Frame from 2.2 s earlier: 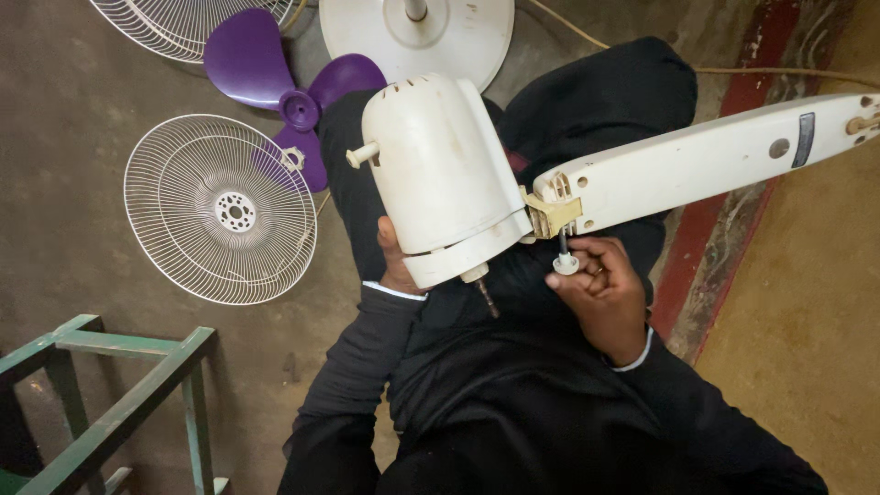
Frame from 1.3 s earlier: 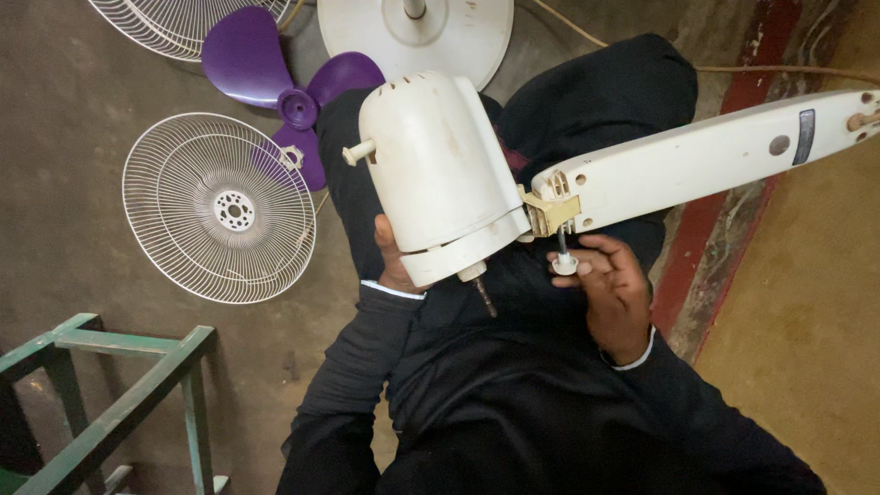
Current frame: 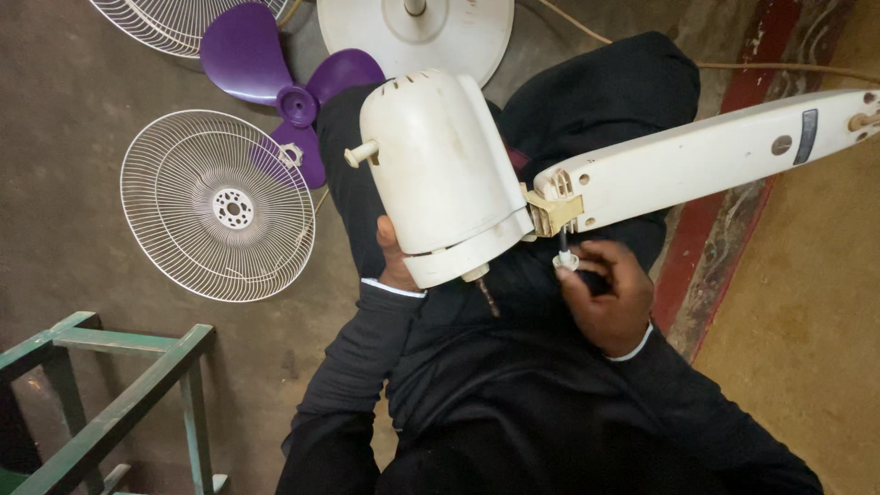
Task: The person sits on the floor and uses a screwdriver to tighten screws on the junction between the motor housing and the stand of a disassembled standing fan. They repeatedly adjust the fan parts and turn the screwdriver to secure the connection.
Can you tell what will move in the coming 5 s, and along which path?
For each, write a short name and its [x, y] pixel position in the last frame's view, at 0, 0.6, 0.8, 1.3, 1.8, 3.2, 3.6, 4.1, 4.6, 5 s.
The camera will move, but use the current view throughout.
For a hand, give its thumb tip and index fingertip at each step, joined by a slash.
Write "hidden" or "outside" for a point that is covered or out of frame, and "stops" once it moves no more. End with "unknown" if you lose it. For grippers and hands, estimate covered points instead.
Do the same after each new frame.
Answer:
left hand: [380, 222]/[445, 182] [379, 223]/[440, 181] [376, 222]/[442, 181] [380, 223]/[441, 181] [378, 221]/[440, 180] [380, 222]/[444, 179] [379, 220]/[445, 178] [387, 258]/[457, 210] [392, 266]/[447, 218] [388, 280]/[442, 241]
right hand: [561, 267]/[582, 244] [558, 267]/[586, 245] [555, 276]/[577, 244] [555, 268]/[583, 247] [564, 268]/[578, 241] [559, 271]/[581, 252] [550, 277]/[586, 237] [570, 287]/[584, 254] [582, 269]/[587, 246] [580, 264]/[582, 241]

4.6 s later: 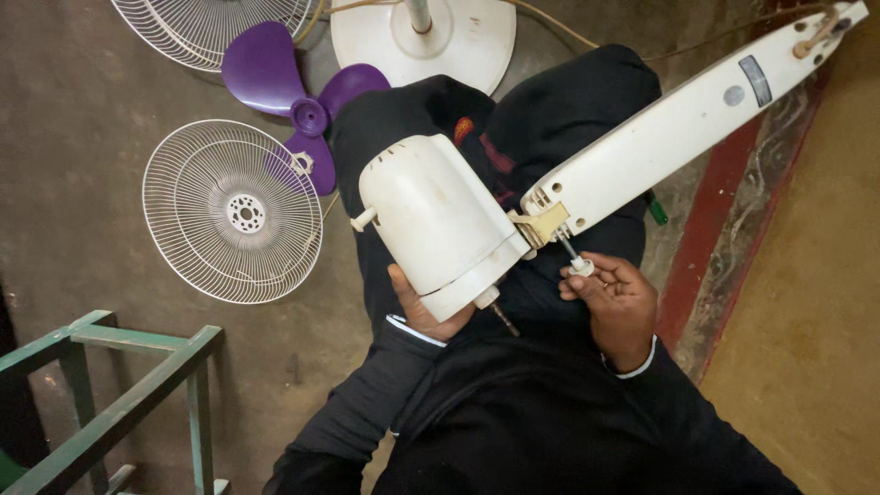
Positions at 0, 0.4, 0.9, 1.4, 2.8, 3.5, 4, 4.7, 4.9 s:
left hand: [389, 270]/[444, 225] [385, 283]/[439, 246] [411, 290]/[444, 299] [565, 278]/[548, 157] [544, 254]/[525, 186] [543, 249]/[526, 174] [542, 246]/[525, 172] [552, 268]/[527, 174] [544, 264]/[530, 186]
right hand: [578, 276]/[582, 254] [575, 270]/[577, 249] [579, 271]/[592, 248] [578, 270]/[597, 247] [586, 256]/[590, 255] [585, 270]/[600, 257] [582, 269]/[600, 251] [572, 300]/[606, 256] [584, 265]/[589, 258]

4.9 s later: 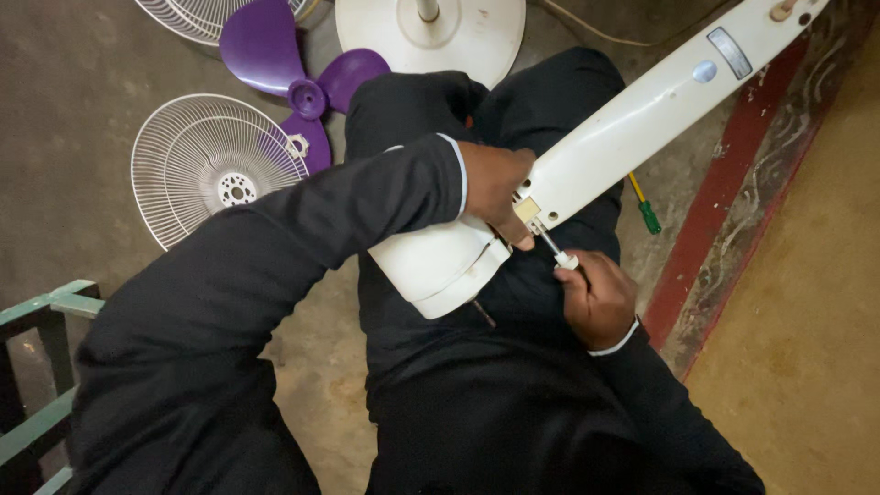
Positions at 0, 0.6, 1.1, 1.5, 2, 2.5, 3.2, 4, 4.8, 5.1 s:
white fan motor housing with stand column: [527, 199] [533, 200] [534, 209] [532, 215] [529, 221] [525, 212] [521, 207] [513, 192] stops
metal bolt with white knob: [561, 256] [567, 254] [565, 266] [565, 270] [555, 273] [553, 270] [553, 267] [553, 254] [566, 252] [565, 252]
left hand: [521, 253]/[513, 178] [546, 226]/[520, 204] [565, 199]/[503, 209] [567, 203]/[509, 211] [507, 286]/[516, 223] [482, 266]/[503, 221] [506, 289]/[494, 180] [499, 259]/[486, 163] [503, 258]/[535, 146] [503, 257]/[529, 138]
right hand: [562, 260]/[567, 252] [567, 261]/[572, 257] [569, 272]/[563, 274] [615, 230]/[647, 189] [627, 160]/[619, 153] [621, 153]/[606, 143] [610, 147]/[600, 136] [600, 123]/[594, 107] [555, 266]/[581, 246] [578, 252]/[559, 252]

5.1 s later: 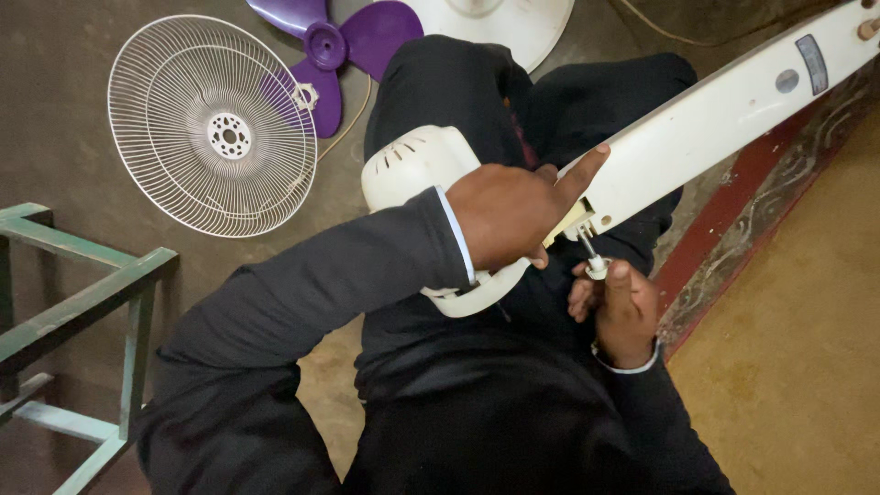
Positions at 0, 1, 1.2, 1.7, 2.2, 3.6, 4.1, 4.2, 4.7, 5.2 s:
left hand: [540, 259]/[601, 142] [534, 257]/[593, 140] [536, 254]/[593, 136] [536, 259]/[590, 144] [537, 257]/[593, 138] [535, 263]/[593, 150] [535, 261]/[590, 150] [535, 262]/[590, 150] [535, 265]/[590, 149] [535, 258]/[623, 173]
right hand: [610, 265]/[585, 260] [598, 271]/[610, 253] [618, 266]/[577, 264] [618, 264]/[594, 261] [615, 278]/[601, 260] [575, 265]/[598, 235] [571, 249]/[595, 232] [571, 250]/[599, 236] [576, 269]/[604, 262] [602, 284]/[609, 245]

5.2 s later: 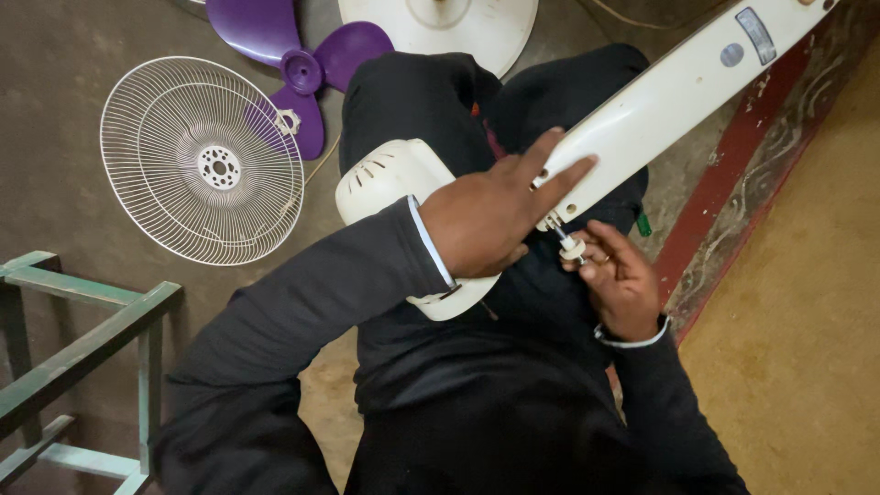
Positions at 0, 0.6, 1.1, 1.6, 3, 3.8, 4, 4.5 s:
metal bolt with white knob: [568, 243] [582, 251] [583, 249] [581, 250] [586, 252] [593, 249] [580, 244] [581, 245]
left hand: [514, 248]/[584, 156] [573, 251]/[569, 239] [569, 246]/[576, 233] [572, 248]/[576, 231] [568, 249]/[573, 239] [572, 240]/[602, 201] [546, 233]/[583, 122] [541, 238]/[576, 122]
right hand: [585, 269]/[588, 231] [595, 263]/[593, 238] [594, 259]/[589, 237] [562, 260]/[594, 235] [623, 192]/[636, 191] [683, 158]/[678, 161] [609, 263]/[615, 233] [582, 265]/[586, 246]

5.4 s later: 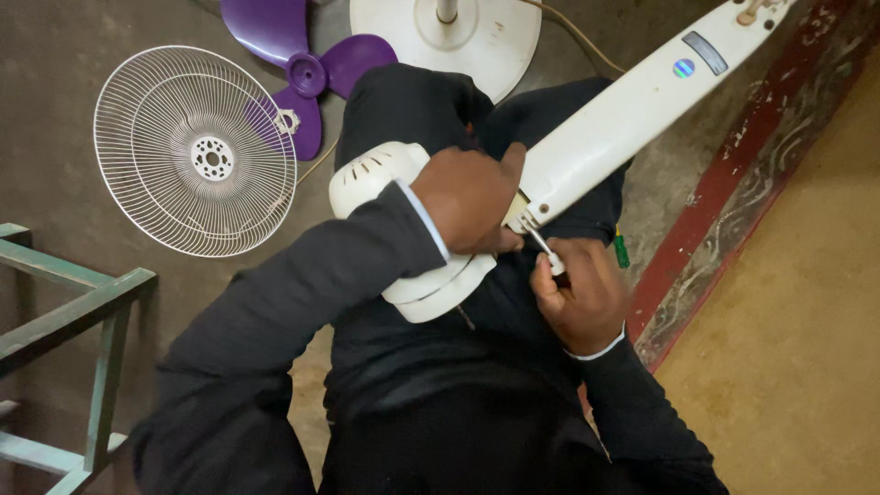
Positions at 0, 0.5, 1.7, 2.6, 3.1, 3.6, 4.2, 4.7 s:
metal bolt with white knob: [550, 256] [568, 251] [563, 264] stops
left hand: [509, 250]/[508, 152] [507, 250]/[515, 151] [508, 253]/[523, 155] [505, 254]/[524, 155] [510, 255]/[531, 154] [511, 254]/[533, 153] [502, 253]/[530, 154] [498, 251]/[525, 148]
right hand: [539, 254]/[553, 244] [548, 239]/[545, 245] [548, 255]/[557, 246] [558, 254]/[554, 259] [561, 256]/[550, 260] [569, 258]/[559, 264] [550, 259]/[561, 249] [557, 256]/[567, 256]

